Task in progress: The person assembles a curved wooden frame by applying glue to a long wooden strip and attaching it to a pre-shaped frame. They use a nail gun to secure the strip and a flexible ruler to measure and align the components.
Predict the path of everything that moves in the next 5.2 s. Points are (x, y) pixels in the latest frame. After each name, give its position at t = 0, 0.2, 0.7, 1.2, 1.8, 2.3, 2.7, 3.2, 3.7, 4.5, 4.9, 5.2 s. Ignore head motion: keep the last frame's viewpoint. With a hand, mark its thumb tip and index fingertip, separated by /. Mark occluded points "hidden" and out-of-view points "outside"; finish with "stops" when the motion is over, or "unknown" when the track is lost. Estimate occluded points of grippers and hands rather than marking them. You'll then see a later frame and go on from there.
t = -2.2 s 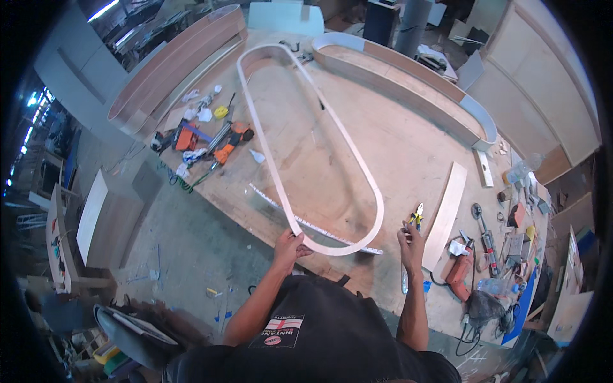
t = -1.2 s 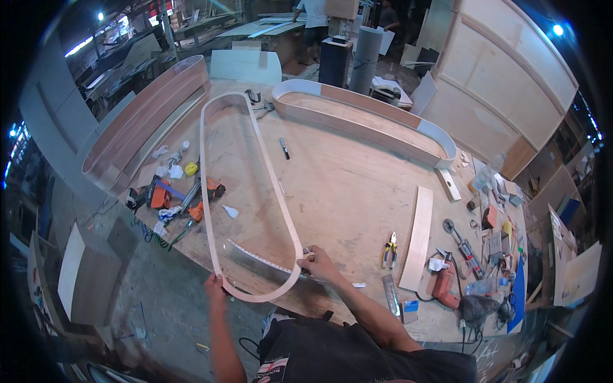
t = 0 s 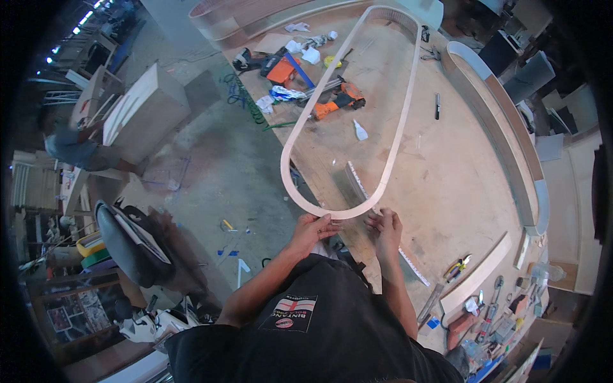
oval wooden frame: (359, 107) (357, 105) (361, 92) (359, 83) (376, 92) (400, 114) (396, 132) (396, 127) (388, 126) (373, 135) stops
orange pneumatic nail gun: (337, 99) (337, 99) (337, 99) (339, 92) (330, 131) (345, 221) (444, 313) (453, 299) (459, 280) (448, 284) stops
left hand: (328, 215)/(335, 214) (318, 208)/(329, 208) (318, 205)/(344, 226) (289, 199)/(309, 214) (311, 199)/(326, 215) (325, 163)/(345, 178) (342, 184)/(357, 195) (338, 191)/(349, 199) (333, 194)/(342, 202) (340, 210)/(343, 214) stops
right hand: (382, 210)/(377, 210) (353, 223)/(345, 221) (319, 131)/(336, 128) (321, 103)/(338, 110) (312, 142)/(323, 140) (323, 237)/(340, 219) (429, 313)/(431, 312) (447, 297)/(447, 298) (454, 287)/(455, 291) (446, 288)/(441, 306) (447, 290)/(445, 301) (435, 279)/(443, 279)

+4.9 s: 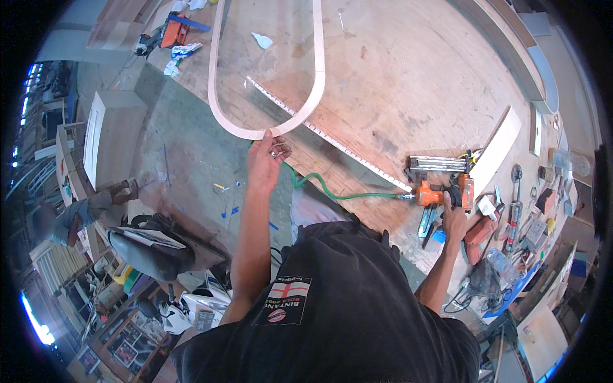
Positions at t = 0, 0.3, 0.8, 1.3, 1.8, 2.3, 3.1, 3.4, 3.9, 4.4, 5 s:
oval wooden frame: (268, 38) (268, 41) (263, 36) (260, 27) (262, 23) (265, 24) (265, 24) (265, 23) (264, 27) stops
flexible kerf-cut wooden strip: (328, 140) (328, 140) (330, 142) (316, 126) (289, 166) (292, 151) (291, 152) (290, 156) (294, 165) stops
left hand: (266, 131)/(275, 134) (268, 132)/(276, 135) (268, 130)/(278, 136) (265, 131)/(275, 139) (267, 133)/(271, 147) (278, 120)/(257, 124) (317, 101)/(306, 96) (313, 100)/(302, 98) (317, 100)/(299, 90) (300, 90)/(297, 86) (298, 91)/(293, 87)
right hand: (448, 190)/(452, 204) (424, 179)/(438, 177) (342, 146)/(338, 141) (315, 132)/(311, 130) (296, 162)/(296, 155) (296, 158)/(297, 155) (298, 163)/(295, 144) (293, 141)/(320, 114) (294, 148)/(321, 116) (291, 151)/(315, 116) (289, 152)/(309, 117)

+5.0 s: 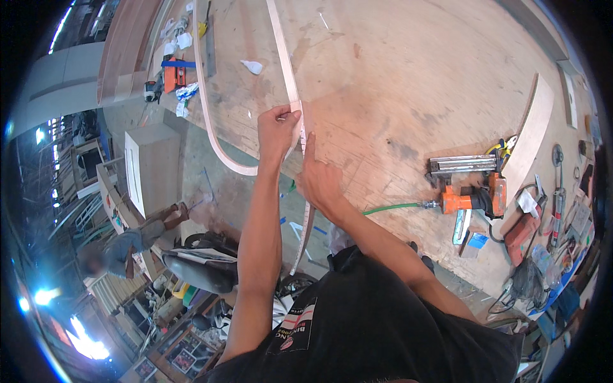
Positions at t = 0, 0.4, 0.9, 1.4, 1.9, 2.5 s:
oval wooden frame: (241, 59) (241, 64) (241, 65) (239, 66) (241, 65) (232, 48)
right hand: (305, 176)/(318, 136) (304, 181)/(316, 139) (305, 182)/(315, 141) (306, 184)/(315, 142) (300, 183)/(316, 140) (311, 119)/(310, 105)

